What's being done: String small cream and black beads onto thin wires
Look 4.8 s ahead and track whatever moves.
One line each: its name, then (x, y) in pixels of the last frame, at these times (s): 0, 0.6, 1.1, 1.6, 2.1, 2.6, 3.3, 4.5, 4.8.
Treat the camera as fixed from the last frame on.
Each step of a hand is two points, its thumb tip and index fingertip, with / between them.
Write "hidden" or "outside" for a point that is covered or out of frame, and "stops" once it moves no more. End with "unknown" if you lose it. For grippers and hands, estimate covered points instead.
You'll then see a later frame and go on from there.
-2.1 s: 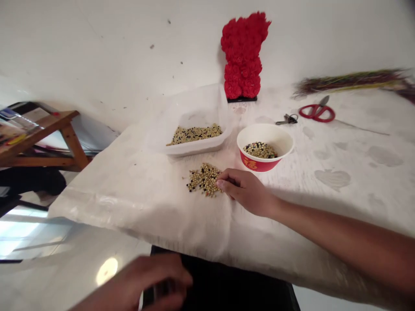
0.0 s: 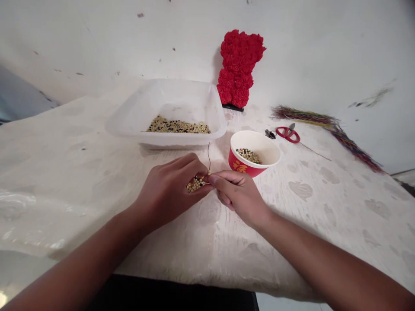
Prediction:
thin beading wire: (209, 162) (218, 163) (216, 169) (212, 170) (210, 178) (193, 184) (167, 201) (168, 165) (177, 172)
left hand: (209, 184)/(202, 181) (205, 184)/(207, 181) (199, 185)/(206, 183) (196, 178)/(200, 177) (202, 182)/(204, 183) (175, 184)/(176, 186) (148, 213)/(144, 214) (159, 177)/(155, 178) (168, 181)/(163, 183)
right hand: (208, 177)/(206, 186) (207, 177)/(209, 186) (208, 176)/(210, 184) (218, 167)/(216, 185) (215, 172)/(214, 192) (208, 189)/(210, 196) (205, 206)/(195, 204) stops

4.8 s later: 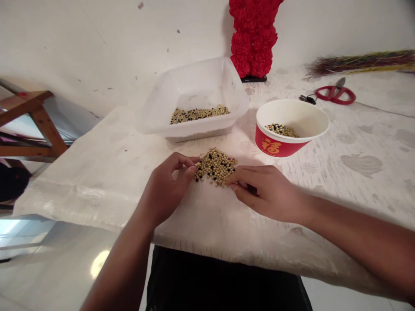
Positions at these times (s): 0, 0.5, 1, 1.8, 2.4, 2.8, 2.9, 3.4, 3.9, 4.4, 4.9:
thin beading wire: (203, 159) (202, 166) (203, 191) (205, 191) (209, 202) (210, 201) (211, 200) (207, 200) (207, 204) (206, 207) (208, 209)
left hand: (195, 168)/(191, 171) (189, 175)/(189, 176) (187, 204)/(187, 206) (191, 204)/(191, 207) (194, 218)/(192, 222) (197, 216)/(195, 221) (197, 216)/(196, 221) (194, 218)/(192, 219) (190, 222)/(189, 225) (189, 226)/(188, 229) (190, 227)/(188, 230)
right hand: (237, 187)/(228, 189) (236, 186)/(225, 187) (234, 189)/(220, 185) (231, 193)/(220, 190) (232, 193)/(221, 191) (231, 193)/(221, 191) (231, 191)/(222, 191) (234, 188)/(226, 189) (234, 192)/(229, 193) (230, 203)/(221, 201) (229, 199)/(227, 202)

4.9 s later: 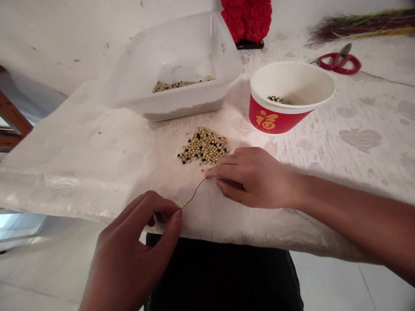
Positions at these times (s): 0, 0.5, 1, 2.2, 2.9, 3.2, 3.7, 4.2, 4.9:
thin beading wire: (195, 193) (195, 191) (192, 191) (191, 191) (192, 192) (193, 194) (196, 190) (198, 171) (172, 162)
small orange bead: (207, 179) (206, 178) (206, 180) (204, 180) (205, 180) (205, 180) (206, 178) (195, 175) (177, 170)
left hand: (175, 213)/(172, 216) (175, 211)/(175, 214) (171, 211)/(171, 214) (171, 211)/(168, 211) (173, 214)/(169, 215) (173, 213)/(169, 213) (178, 206)/(178, 207) (184, 185)/(184, 189) (181, 180)/(175, 182)
right hand: (218, 181)/(216, 185) (217, 180)/(211, 182) (218, 182)/(209, 182) (219, 182)/(212, 184) (219, 181)/(216, 186) (218, 183)/(212, 184) (220, 181)/(209, 180) (226, 163)/(215, 162) (223, 165)/(213, 166)

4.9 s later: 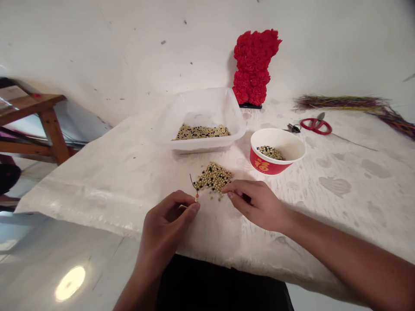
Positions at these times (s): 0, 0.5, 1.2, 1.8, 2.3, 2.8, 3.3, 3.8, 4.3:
thin beading wire: (195, 188) (210, 179) (217, 188) (222, 207) (225, 207) (225, 206) (221, 204) (222, 182) (223, 182)
small orange bead: (197, 195) (220, 187) (222, 198) (224, 206) (223, 209) (222, 207) (220, 204) hidden hidden
left hand: (200, 203)/(194, 204) (224, 194)/(222, 193) (230, 199)/(226, 199) (214, 204)/(210, 214) (222, 212)/(221, 215) (220, 209)/(221, 213) (216, 207)/(215, 211) (202, 194)/(204, 190) (210, 197)/(214, 198)
right hand: (230, 194)/(222, 194) (229, 196)/(222, 199) (232, 200)/(233, 203) (235, 207)/(239, 211) (234, 207)/(239, 211) (230, 205)/(235, 212) (227, 199)/(233, 208) (237, 178)/(241, 190) (237, 179)/(241, 191)

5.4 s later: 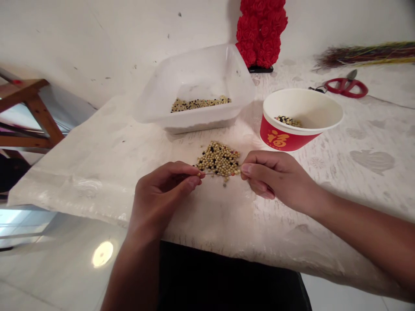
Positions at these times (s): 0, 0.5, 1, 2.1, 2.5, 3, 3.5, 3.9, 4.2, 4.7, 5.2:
thin beading wire: (220, 175) (219, 175) (220, 174) (225, 151) (223, 160) (223, 174) (219, 184) stops
small orange bead: (233, 173) (232, 174) hidden (241, 157) (237, 164) (231, 173) (230, 182) stops
left hand: (198, 177)/(196, 174) (199, 178)/(193, 174) (200, 179)/(193, 176) (197, 172)/(198, 168) (223, 188)/(227, 185) (209, 188)/(208, 186) (198, 186)/(191, 183) (198, 189)/(190, 185) stops
right hand: (240, 166)/(248, 181) (239, 168)/(246, 182) (237, 168)/(246, 183) (244, 156)/(246, 171) (244, 157)/(246, 173) (240, 166)/(244, 181) (236, 174)/(245, 189) stops

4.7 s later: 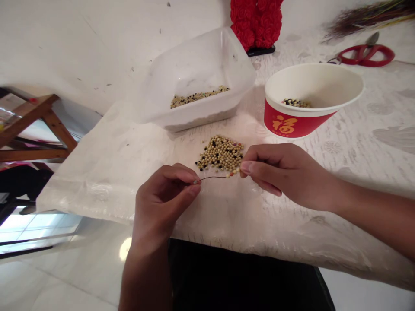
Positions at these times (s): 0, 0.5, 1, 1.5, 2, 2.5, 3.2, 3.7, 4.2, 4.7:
thin beading wire: (220, 177) (219, 177) (219, 178) (219, 178) (218, 179) (227, 140) (224, 156) (222, 166) (222, 165) (222, 170)
small orange bead: (231, 174) (231, 174) (231, 176) (230, 176) (230, 177) (240, 144) (235, 157) (233, 164) (233, 163) (231, 168)
left hand: (198, 186)/(191, 183) (198, 186)/(192, 184) (197, 187)/(191, 183) (197, 187)/(192, 183) (199, 186)/(193, 184) (198, 174)/(196, 170) (209, 168)/(207, 166) (200, 170)/(194, 164) (200, 169)/(194, 165) (204, 172)/(196, 168)
right hand: (240, 165)/(248, 181) (239, 166)/(251, 182) (238, 167)/(252, 183) (239, 168)/(253, 183) (238, 170)/(252, 184) (253, 140)/(251, 155) (245, 149)/(248, 165) (241, 156)/(244, 173) (241, 154)/(246, 171) (238, 159)/(245, 175)

